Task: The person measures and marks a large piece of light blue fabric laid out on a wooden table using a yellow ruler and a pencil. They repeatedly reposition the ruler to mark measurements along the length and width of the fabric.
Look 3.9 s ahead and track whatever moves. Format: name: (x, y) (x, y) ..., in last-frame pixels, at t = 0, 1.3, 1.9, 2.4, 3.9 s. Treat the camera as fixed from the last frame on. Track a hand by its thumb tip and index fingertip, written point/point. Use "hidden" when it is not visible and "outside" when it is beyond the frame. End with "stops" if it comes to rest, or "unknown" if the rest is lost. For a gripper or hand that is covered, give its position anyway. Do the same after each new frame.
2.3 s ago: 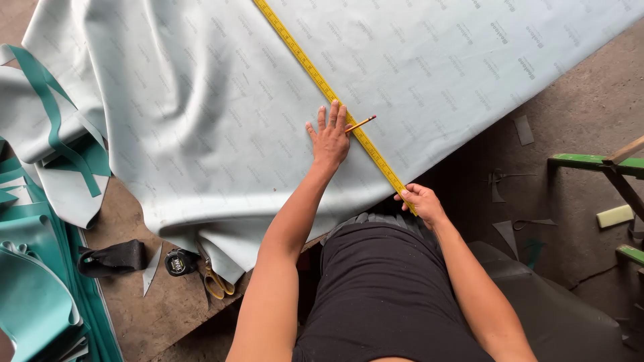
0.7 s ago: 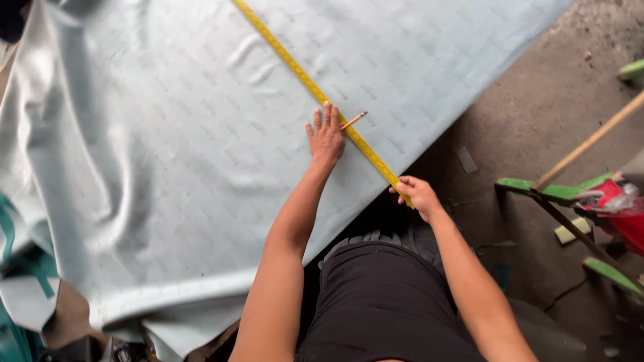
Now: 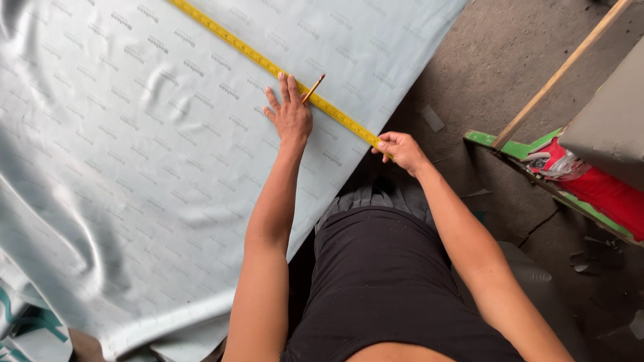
yellow ruler: (274, 70) (268, 63) (264, 62) (271, 49) outside
pencil: (313, 89) (313, 87) (316, 79) (328, 68) outside
left hand: (304, 94)/(290, 79) (304, 91)/(290, 77) (299, 83)/(295, 76) (318, 72)/(320, 75) outside
right hand: (377, 144)/(374, 140) (376, 141)/(375, 139) (380, 109)/(388, 91) (276, 18)/outside (194, 33)/outside

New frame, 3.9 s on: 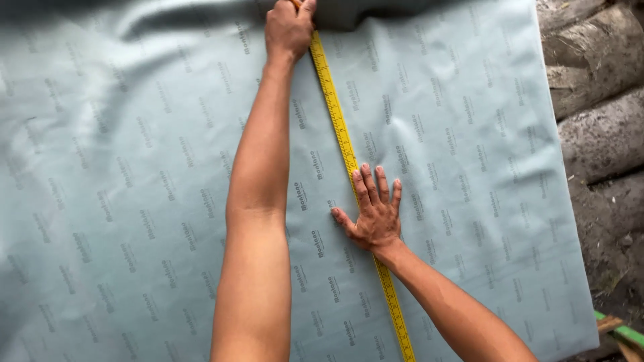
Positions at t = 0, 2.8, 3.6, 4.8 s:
yellow ruler: (354, 181) hidden outside (325, 336)
pencil: (297, 4) outside outside (325, 315)
large light blue fabric: (302, 171) (194, 164) (184, 241) (231, 242)
left hand: outside/(309, 23) outside outside (328, 338)/(312, 326)

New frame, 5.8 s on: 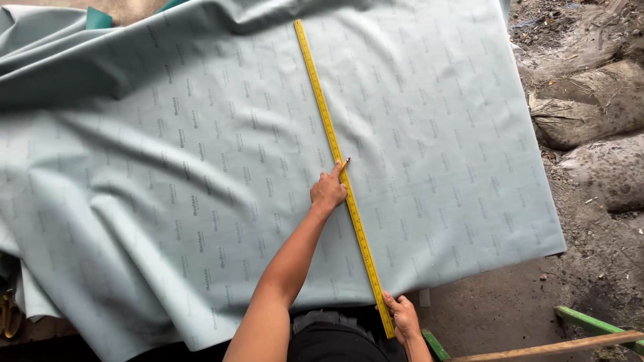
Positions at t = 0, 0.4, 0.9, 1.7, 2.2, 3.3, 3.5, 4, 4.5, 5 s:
yellow ruler: (344, 179) (349, 180) (360, 192) (369, 170) (364, 169) (366, 167) (367, 163) (367, 164) (365, 164) (365, 152)
pencil: (343, 166) (352, 173) (358, 166) (373, 165) (367, 166) stops
left hand: (343, 184)/(339, 163) (358, 189)/(344, 167) (364, 180)/(347, 157) (380, 183)/(363, 161) (376, 184)/(360, 162) stops
right hand: (384, 291)/(390, 302) (385, 289)/(380, 295) (391, 299)/(388, 295) (404, 300)/(403, 298) (399, 297)/(397, 300) stops

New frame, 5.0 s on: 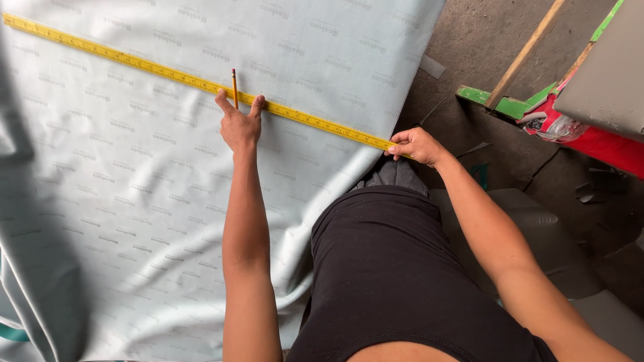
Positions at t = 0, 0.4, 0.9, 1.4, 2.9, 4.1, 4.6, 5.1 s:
yellow ruler: (211, 88) (216, 89) (217, 89) (218, 90) (213, 61) (187, 63) (172, 58) (174, 55)
pencil: (235, 89) (236, 91) (235, 91) (235, 91) (258, 72) (37, 84) outside outside
left hand: (263, 95)/(228, 93) (261, 96)/(226, 93) (261, 95)/(226, 93) (261, 96)/(226, 93) (268, 72)/(238, 66) (37, 73)/(53, 73) outside outside
right hand: (383, 153)/(383, 147) (385, 153)/(383, 147) (385, 152)/(383, 147) (385, 153)/(382, 146) (150, 76)/(131, 47) (173, 92)/(144, 61) (169, 90)/(136, 59) (169, 88)/(135, 56)

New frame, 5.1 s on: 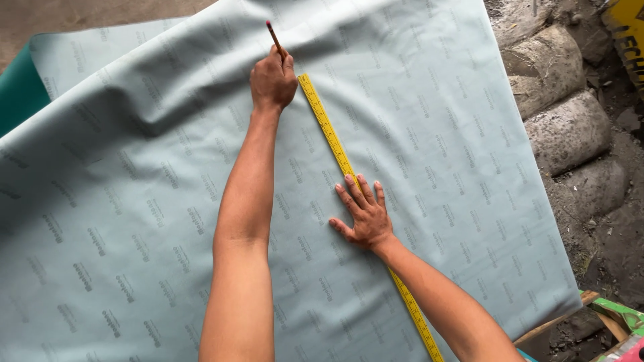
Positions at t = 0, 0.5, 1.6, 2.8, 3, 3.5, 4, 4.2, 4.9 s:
yellow ruler: (370, 216) (362, 220) (434, 351) outside outside (385, 323) (386, 319) (389, 331) outside
pencil: (279, 47) outside outside outside outside (143, 177) outside (80, 279) outside
large light blue fabric: (297, 196) (297, 196) (297, 196) (248, 256) (250, 251) (288, 200) (278, 201) (276, 211) (276, 211)
left hand: (283, 56)/(285, 61) outside outside outside outside (145, 186)/(123, 167) outside (99, 293)/(91, 288) outside
right hand: (330, 220)/(337, 185) (336, 199)/(341, 177) (411, 354)/(427, 354) outside outside/(397, 359) (368, 314)/(398, 291) (359, 295)/(389, 270) (361, 310)/(391, 282) outside

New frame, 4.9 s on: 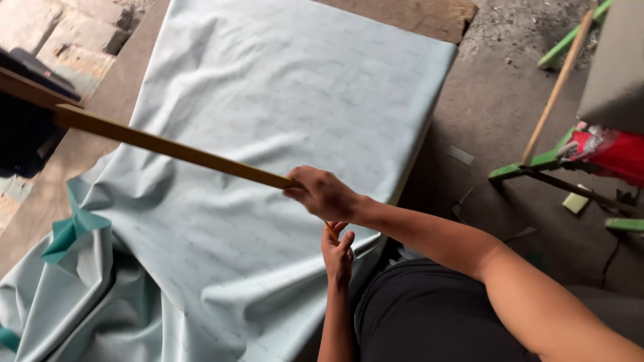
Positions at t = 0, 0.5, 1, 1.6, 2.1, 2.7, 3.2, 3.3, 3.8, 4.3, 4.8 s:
yellow ruler: (277, 182) (313, 132) (390, 109) (390, 71) (392, 48) (415, 44) (427, 36) (427, 36) (434, 33) (432, 41) (436, 39)
pencil: (331, 232) (389, 163) (371, 102) (392, 69) (403, 57) (412, 51) (425, 47) (426, 47) (434, 47) stops
large light blue fabric: (262, 171) (262, 171) (333, 83) (343, 79) (338, 69) (364, 51) (376, 39) (377, 40) (383, 37) (380, 47) (377, 46)
left hand: (352, 228)/(340, 217) (373, 143)/(370, 143) (383, 101)/(378, 108) (397, 71)/(387, 71) (417, 61)/(392, 55) (429, 53)/(402, 49) (440, 48)/(413, 43) (442, 47)/(415, 42) (448, 46)/(420, 41) stops
right hand: (285, 191)/(288, 185) (420, 89)/(417, 88) (466, 63)/(442, 92) (503, 82)/(501, 99) (508, 93)/(501, 102) (513, 90)/(505, 93) (525, 86)/(520, 81) (526, 86)/(521, 81) (534, 86)/(523, 79) stops

